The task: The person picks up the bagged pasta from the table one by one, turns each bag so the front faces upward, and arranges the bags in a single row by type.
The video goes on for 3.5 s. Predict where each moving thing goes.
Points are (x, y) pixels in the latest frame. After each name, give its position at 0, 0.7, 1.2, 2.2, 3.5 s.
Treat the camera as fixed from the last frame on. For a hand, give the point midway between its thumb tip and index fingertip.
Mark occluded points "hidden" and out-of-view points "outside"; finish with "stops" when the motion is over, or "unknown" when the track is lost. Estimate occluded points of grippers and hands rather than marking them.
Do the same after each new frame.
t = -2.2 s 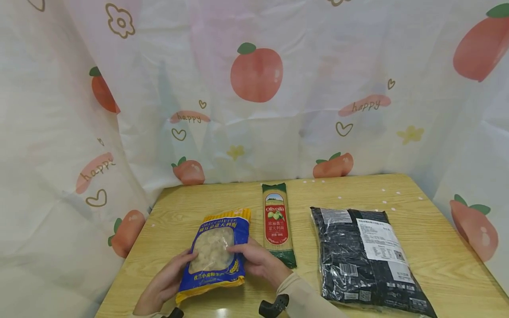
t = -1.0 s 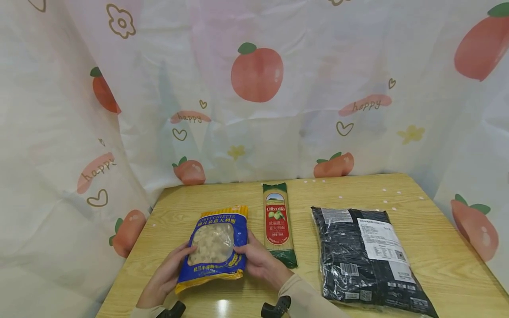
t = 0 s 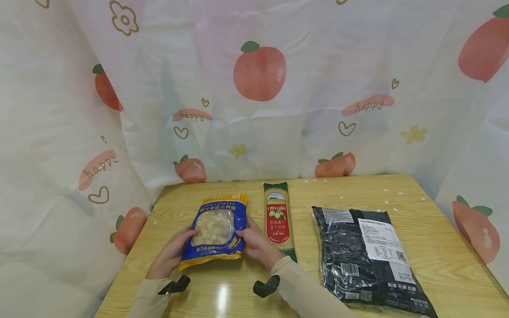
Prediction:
left hand: (208, 226) (211, 222) (211, 223) (205, 215) (269, 208)
right hand: (250, 221) (250, 218) (251, 219) (259, 209) (337, 200)

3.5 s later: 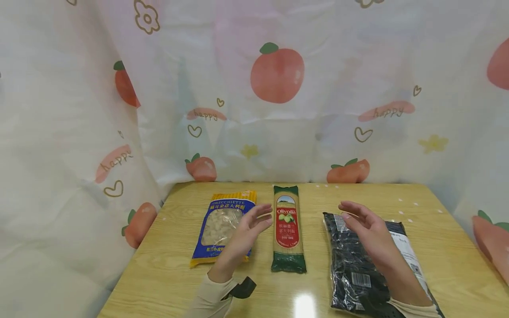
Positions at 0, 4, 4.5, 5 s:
large black bag of pasta: (376, 264) (368, 267) (367, 266) (363, 265)
left hand: (280, 211) (345, 272) stops

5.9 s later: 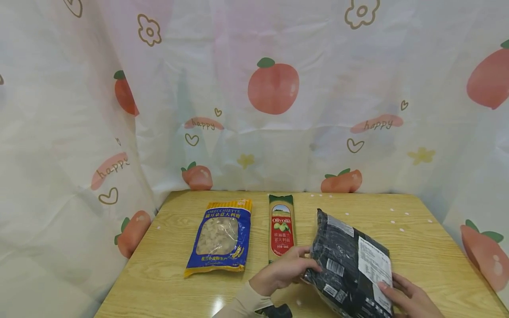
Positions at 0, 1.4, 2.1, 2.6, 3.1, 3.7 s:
large black bag of pasta: (351, 266) (346, 256) (355, 255) (359, 255) (366, 255) (374, 255)
left hand: (334, 259) (338, 238) (361, 241) (367, 244) (382, 251) (402, 268)
right hand: (393, 277) (375, 265) (382, 260) (387, 251) (397, 245) (407, 245)

